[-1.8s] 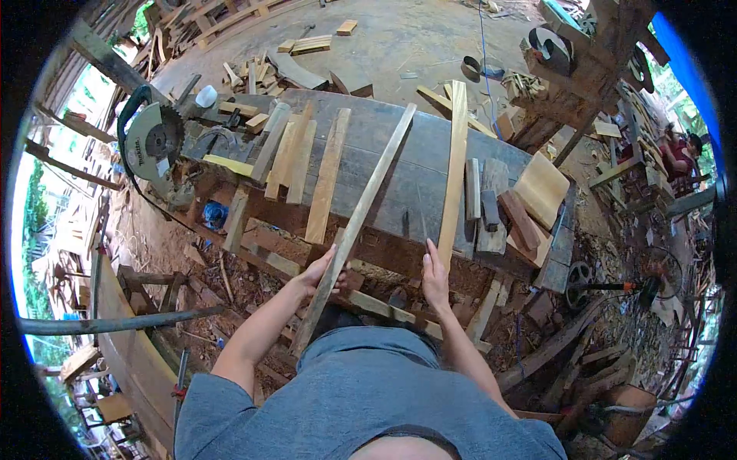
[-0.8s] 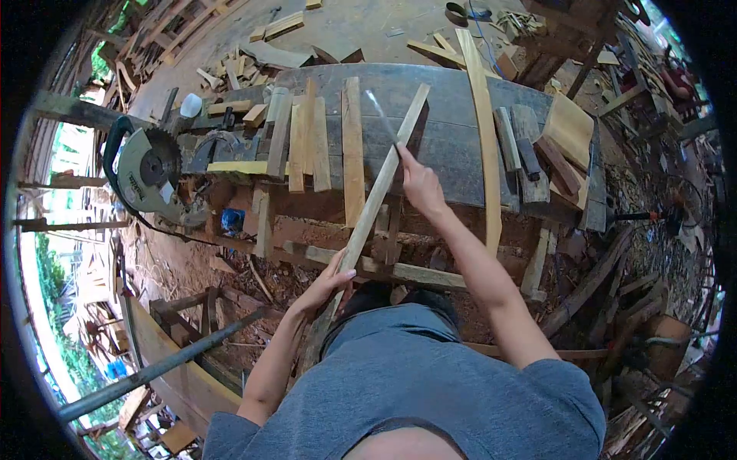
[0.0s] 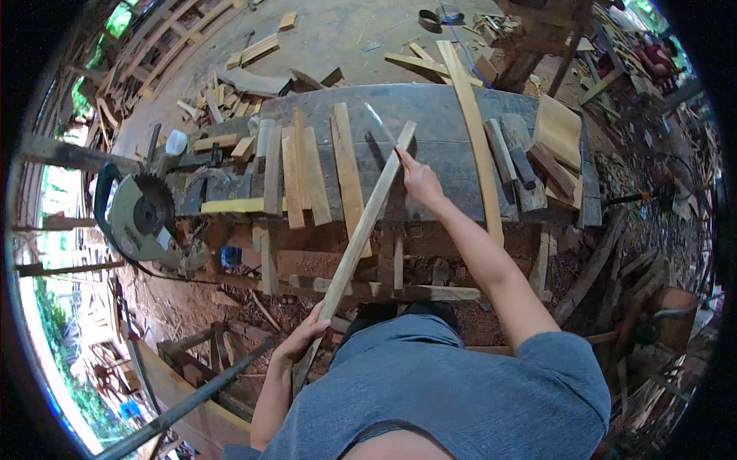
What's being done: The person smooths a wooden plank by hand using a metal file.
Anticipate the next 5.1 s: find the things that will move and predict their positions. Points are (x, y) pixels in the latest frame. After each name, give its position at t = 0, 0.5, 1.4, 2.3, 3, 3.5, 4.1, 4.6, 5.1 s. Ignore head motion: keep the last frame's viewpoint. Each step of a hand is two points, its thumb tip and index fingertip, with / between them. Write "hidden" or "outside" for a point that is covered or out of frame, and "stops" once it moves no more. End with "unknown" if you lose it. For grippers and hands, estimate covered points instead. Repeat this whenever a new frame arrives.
long tapered wooden plank: (355, 247) (367, 230) (405, 219) (372, 213) (399, 217) (406, 217) (423, 222) (366, 235) (341, 270)
metal file with pale wooden handle: (388, 133) (436, 152) stops
wide chisel with dark handle: hidden (590, 156) (588, 215) (422, 236) (410, 188) stops
left hand: (332, 322)/(330, 296) (321, 321)/(319, 319) (360, 336)/(363, 326) (367, 251)/(364, 255) (392, 241)/(399, 259) (404, 250)/(392, 246) (414, 245)/(411, 246) (368, 287)/(364, 279) (345, 320)/(343, 297)
right hand: (406, 165)/(400, 148) (488, 163)/(498, 150) (584, 231)/(582, 220) (410, 250)/(425, 236) (424, 274)/(425, 259) (486, 300)/(484, 298) (493, 298)/(490, 290) (452, 256)/(451, 244) (413, 209)/(418, 186)

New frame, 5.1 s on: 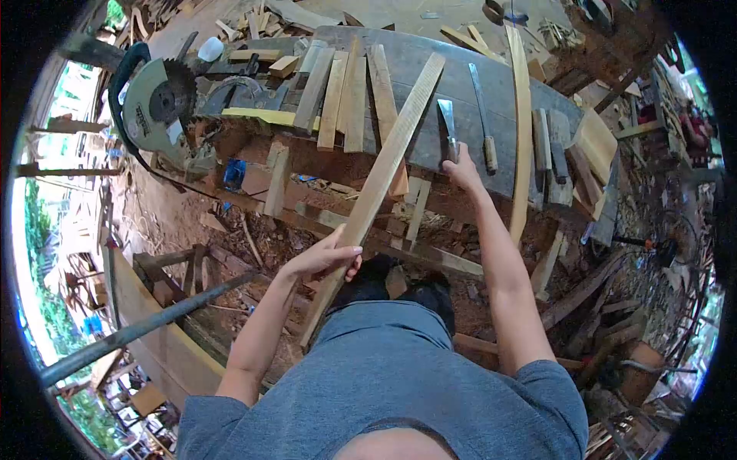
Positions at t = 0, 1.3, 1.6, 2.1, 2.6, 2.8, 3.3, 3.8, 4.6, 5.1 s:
long tapered wooden plank: (373, 193) (420, 236) (410, 236) (401, 226) (401, 207) (411, 177) (461, 168) (464, 160) (454, 137) (452, 133)
wide chisel with dark handle: (453, 143) (464, 166) (458, 174) (452, 172) (456, 145) (464, 148) (489, 183) (474, 174) (435, 79) (439, 86)
left hand: (360, 250)/(360, 227) (398, 259)/(418, 262) (384, 269)/(394, 258) (369, 279)/(378, 265) (380, 252)/(388, 248) (399, 208)/(408, 218) (471, 214)/(470, 226) (443, 171)/(439, 176) (464, 181)/(459, 156) (463, 180)/(461, 163)
right hand: (448, 164)/(458, 143) (461, 174)/(467, 152) (458, 185)/(462, 165) (453, 181)/(454, 161) (453, 151)/(459, 135) (461, 157)/(471, 143) (489, 198)/(497, 175) (472, 193)/(478, 169) (434, 93)/(438, 72) (441, 104)/(444, 83)

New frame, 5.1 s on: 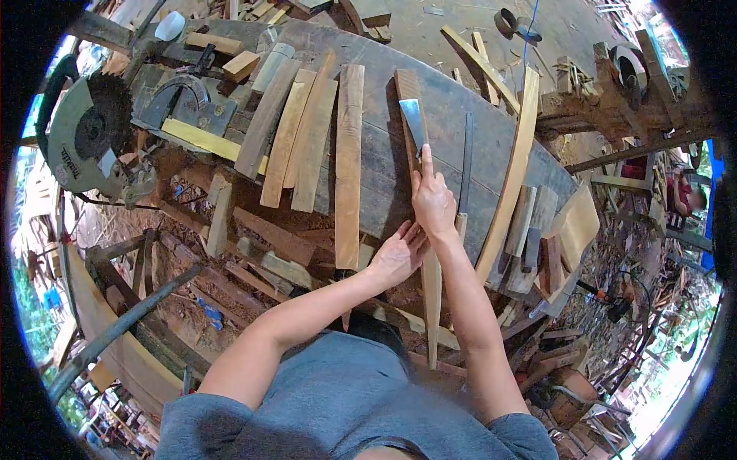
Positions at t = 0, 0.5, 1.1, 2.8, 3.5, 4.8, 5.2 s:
long tapered wooden plank: (423, 207) (427, 208) (428, 207) (430, 216) (428, 221) (435, 217) (419, 221)
wide chisel with dark handle: (421, 149) (439, 171) (439, 182) (440, 198) (440, 244) (438, 264) (434, 230)
left hand: (421, 262)/(424, 241) (428, 252)/(435, 232) (418, 234)/(425, 209) (418, 234)/(424, 213) (405, 246)/(416, 217) (450, 309)/(444, 305) (434, 289)/(428, 280)
right hand: (418, 175)/(430, 147) (451, 176)/(432, 164) (441, 214)/(451, 181) (438, 224)/(453, 196) (436, 268)/(454, 242) (433, 290)/(451, 265) (433, 251)/(448, 226)

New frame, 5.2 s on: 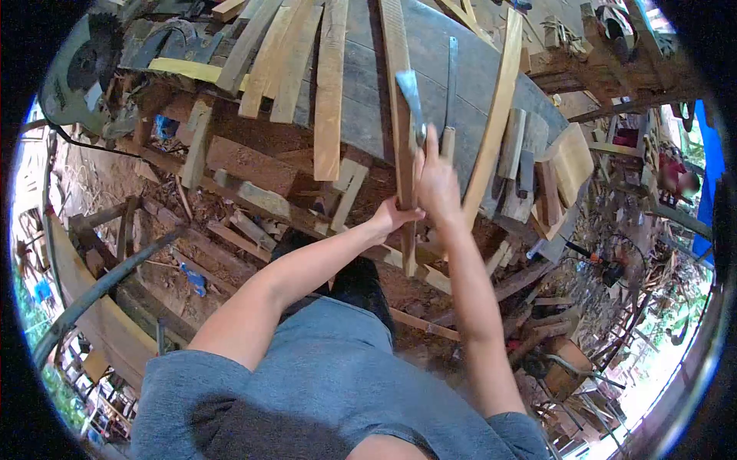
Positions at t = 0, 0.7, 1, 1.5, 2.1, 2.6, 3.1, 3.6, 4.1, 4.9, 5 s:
long tapered wooden plank: (404, 132) (406, 128) (404, 132) (405, 123) (407, 121) (403, 109) (407, 118) (396, 126) (395, 119) (397, 112) (395, 111)
wide chisel with dark handle: (420, 131) (419, 210) (411, 101) (410, 88) (405, 46) (402, 36) (415, 146) (438, 197) (417, 181) (394, 45) (393, 31)
left hand: (423, 208)/(416, 203) (420, 228)/(414, 222) (421, 232)/(414, 225) (418, 233)/(410, 225) (418, 241)/(409, 238) (415, 183)/(398, 179) (415, 178)/(413, 177) (420, 208)/(419, 201) (425, 200)/(404, 184) (413, 175)/(388, 183) (414, 169)/(391, 185)
right hand: (420, 153)/(435, 129) (413, 229)/(432, 199) (408, 124)/(426, 101) (405, 103)/(422, 82) (401, 61)/(418, 46) (399, 49)/(414, 35) (416, 167)/(429, 142) (435, 225)/(450, 200) (416, 208)/(432, 175) (393, 65)/(407, 46) (393, 48)/(406, 29)

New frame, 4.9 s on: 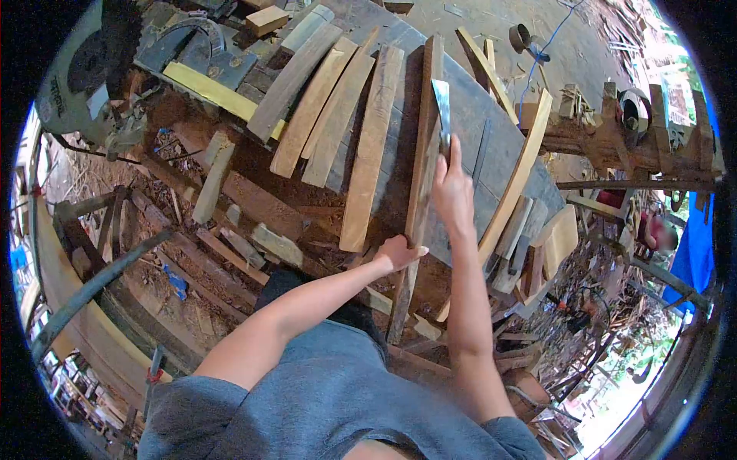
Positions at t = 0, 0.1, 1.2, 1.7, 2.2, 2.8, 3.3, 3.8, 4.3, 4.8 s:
long tapered wooden plank: (421, 186) (421, 187) (421, 183) (420, 187) (418, 199) (417, 210) (413, 214) (409, 209) (412, 202) (412, 199)
wide chisel with dark handle: (446, 138) (448, 124) (448, 75) (442, 106) (436, 197) (431, 248) (439, 289) (418, 250) (422, 215) (427, 163)
left hand: (428, 253)/(401, 251) (430, 249)/(404, 255) (428, 254)/(400, 254) (426, 255)/(403, 254) (423, 265)/(402, 257) (425, 254)/(413, 252) (414, 273)/(411, 263) (412, 278)/(398, 267) (414, 284)/(392, 277) (413, 285)/(395, 277)
right hand: (441, 162)/(456, 140) (445, 145)/(460, 123) (443, 93)/(459, 77) (440, 120)/(455, 100) (431, 224)/(449, 195) (428, 271)/(444, 245) (435, 314)/(450, 293) (416, 274)/(431, 249) (417, 237)/(434, 210) (424, 185)/(442, 161)

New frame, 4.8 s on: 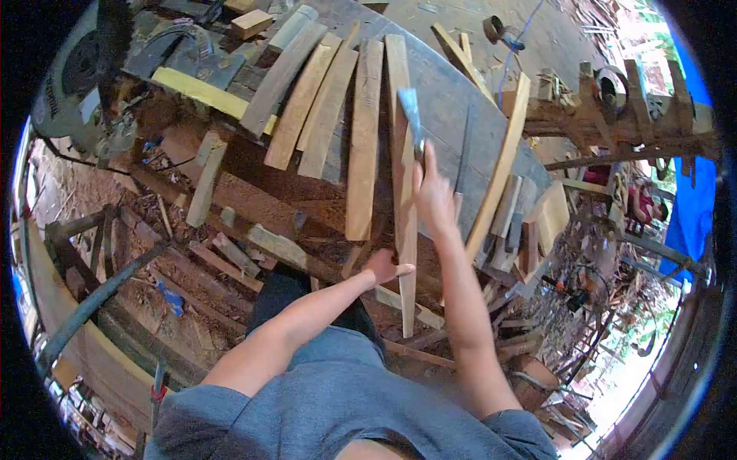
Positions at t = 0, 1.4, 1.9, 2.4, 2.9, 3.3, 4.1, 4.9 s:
long tapered wooden plank: (404, 186) (415, 209) (422, 251) (385, 270) (342, 296) (358, 299) (348, 271) (414, 231)
metal file with pale wooden handle: (463, 167) (463, 167) (463, 167) (463, 167) (457, 170) (450, 182) (449, 194) (449, 194)
wide chisel with dark handle: (418, 146) (482, 200) (482, 200) (482, 200) (482, 200) (482, 200) (477, 202) (474, 268)
left hand: (415, 270)/(395, 265) (399, 255)/(407, 244) (408, 239)/(432, 236) (341, 336)/(348, 304) (351, 320)/(345, 302) (365, 336)/(344, 289) (354, 298)/(342, 256) (431, 235)/(405, 220)
right hand: (417, 166)/(432, 143) (396, 294)/(412, 272) (430, 351)/(445, 333) (473, 267)/(487, 253) (446, 204)/(459, 189) (448, 215)/(455, 200) (467, 224)/(481, 211) (466, 285)/(480, 269)

